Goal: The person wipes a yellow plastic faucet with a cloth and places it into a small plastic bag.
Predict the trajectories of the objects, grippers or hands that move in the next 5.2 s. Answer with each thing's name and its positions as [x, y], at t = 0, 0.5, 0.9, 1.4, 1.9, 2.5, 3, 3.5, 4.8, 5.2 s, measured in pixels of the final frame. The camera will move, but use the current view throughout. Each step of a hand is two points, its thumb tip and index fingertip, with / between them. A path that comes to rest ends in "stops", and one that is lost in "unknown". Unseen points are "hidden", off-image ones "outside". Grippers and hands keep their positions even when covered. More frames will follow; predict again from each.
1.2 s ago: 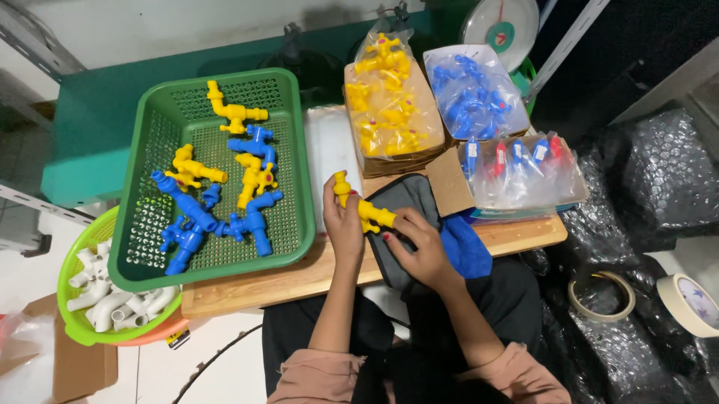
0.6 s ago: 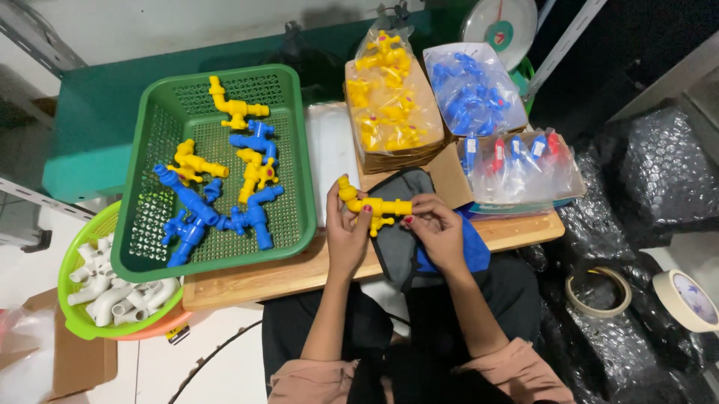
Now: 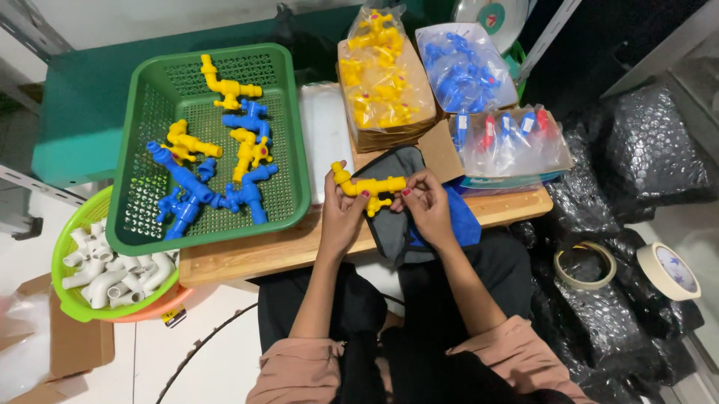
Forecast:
yellow plastic faucet: [366, 186] [367, 190] [368, 191] [367, 190] [365, 193] [358, 192] stops
gray and blue cloth: [407, 228] [407, 228] [407, 228] [407, 228] [407, 228] [409, 206] [413, 213] [470, 260] [394, 225] [400, 228]
left hand: [366, 192]/[345, 165] [367, 195]/[344, 162] [368, 196]/[347, 170] [367, 195]/[348, 169] [361, 198]/[342, 171] [352, 197]/[335, 172] [352, 199]/[335, 173] [351, 197]/[336, 170] [356, 200]/[341, 171] [365, 200]/[350, 173]
right hand: [403, 188]/[407, 187] [395, 193]/[391, 191] [395, 194]/[390, 192] [394, 195]/[393, 190] [393, 197]/[412, 198] [409, 248]/[433, 223] [449, 235]/[437, 220] [561, 247]/[558, 263] [385, 189]/[361, 176] [381, 184]/[369, 184]

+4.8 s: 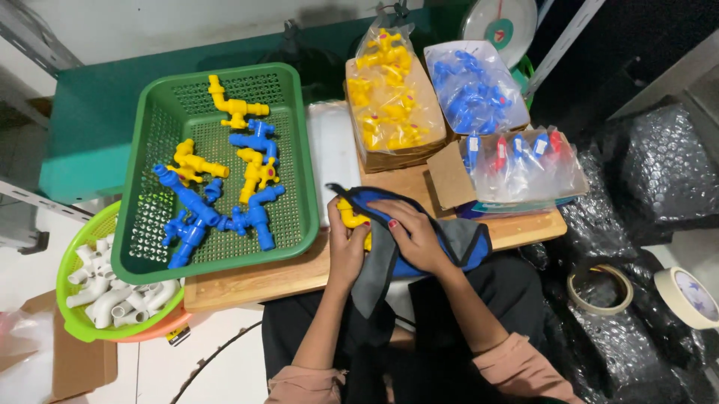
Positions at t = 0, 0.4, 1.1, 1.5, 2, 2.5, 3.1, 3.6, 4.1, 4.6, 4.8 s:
right hand: [393, 218]/[368, 203] [389, 210]/[376, 210] [389, 212]/[378, 216] [390, 214]/[379, 217] [390, 213]/[378, 215] [399, 217]/[390, 196] [406, 208]/[399, 201] [407, 199]/[403, 211] [405, 216]/[397, 203] stops

